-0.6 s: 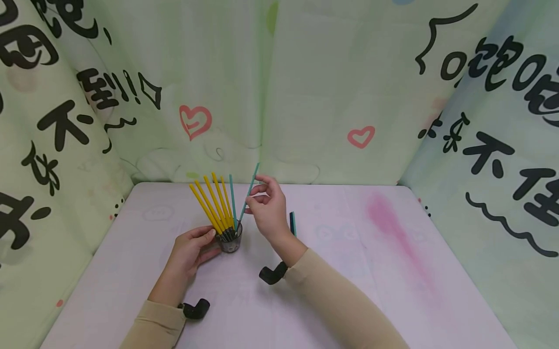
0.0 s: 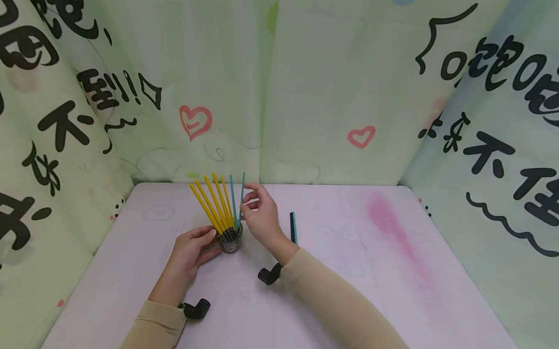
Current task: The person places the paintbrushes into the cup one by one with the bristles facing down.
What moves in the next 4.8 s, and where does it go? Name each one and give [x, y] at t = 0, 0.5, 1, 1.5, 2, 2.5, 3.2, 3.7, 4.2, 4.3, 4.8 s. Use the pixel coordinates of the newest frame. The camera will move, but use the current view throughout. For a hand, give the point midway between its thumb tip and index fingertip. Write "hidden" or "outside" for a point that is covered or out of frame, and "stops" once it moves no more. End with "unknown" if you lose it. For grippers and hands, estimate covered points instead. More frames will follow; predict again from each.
right hand: [251, 194] [246, 198] [252, 202] [262, 205] [272, 209] [284, 212] [299, 217] [305, 221] [304, 224] stops

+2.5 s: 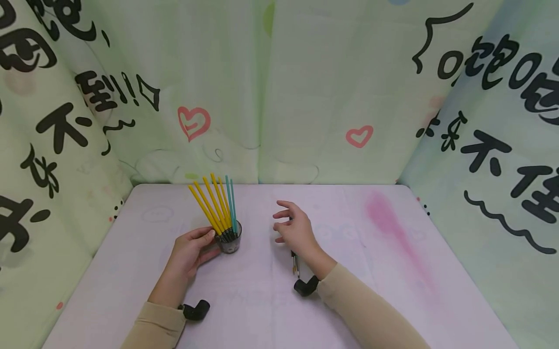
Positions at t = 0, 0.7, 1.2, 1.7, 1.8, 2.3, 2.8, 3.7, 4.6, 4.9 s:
thin teal paintbrush: [297, 261] [297, 261] [297, 261] [297, 261] [297, 261] [298, 245] [298, 244] [301, 243] [294, 230] [287, 226]
right hand: [283, 212] [298, 217] [303, 221] [303, 224] [303, 224] [306, 225] [306, 225] [305, 224] [302, 212] [297, 207]

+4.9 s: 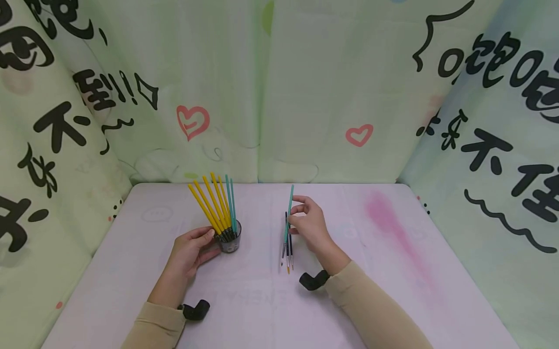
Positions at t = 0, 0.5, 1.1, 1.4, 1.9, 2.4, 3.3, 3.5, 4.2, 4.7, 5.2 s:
thin teal paintbrush: [286, 226] [272, 217] [256, 201] [252, 200] [246, 204] [241, 208] stops
right hand: [296, 206] [284, 197] [269, 184] [266, 183] [257, 190] [250, 196] [258, 205] [263, 208] [277, 212] [288, 215] [298, 217]

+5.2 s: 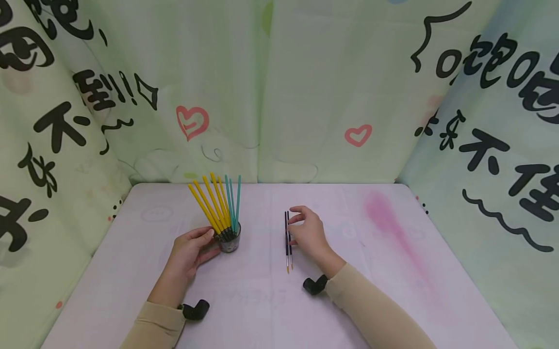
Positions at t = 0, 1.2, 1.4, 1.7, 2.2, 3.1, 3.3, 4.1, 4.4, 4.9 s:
thin dark paintbrush: [290, 240] [290, 240] [290, 240] [291, 241] [295, 241] [292, 232] [287, 230] [268, 218] [261, 212] [251, 207]
right hand: [297, 217] [298, 222] [299, 223] [300, 223] [298, 223] [297, 214] [294, 212] [280, 199] [275, 194] [266, 190]

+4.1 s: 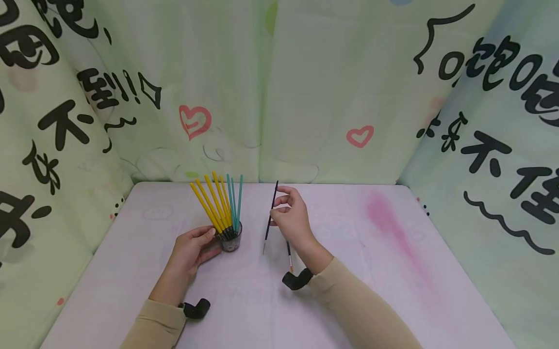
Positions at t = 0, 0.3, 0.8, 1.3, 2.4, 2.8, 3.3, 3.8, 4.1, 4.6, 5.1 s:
thin dark paintbrush: [270, 217] [264, 212] [253, 206] [248, 212] [243, 218] stops
right hand: [282, 199] [276, 194] [268, 190] [263, 195] [273, 210] [283, 213] [292, 218] [295, 223] stops

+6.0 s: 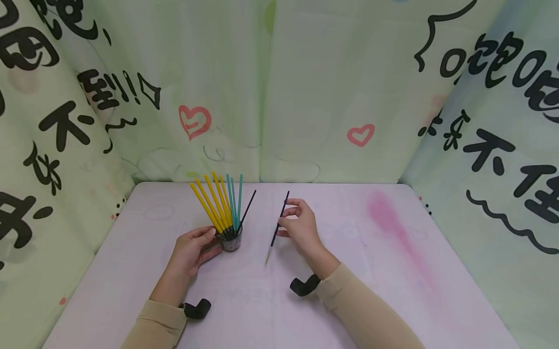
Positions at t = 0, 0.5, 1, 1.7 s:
thin dark paintbrush: [277, 228] [266, 213] [254, 208] [245, 218]
right hand: [289, 210] [282, 200] [271, 197] [261, 205]

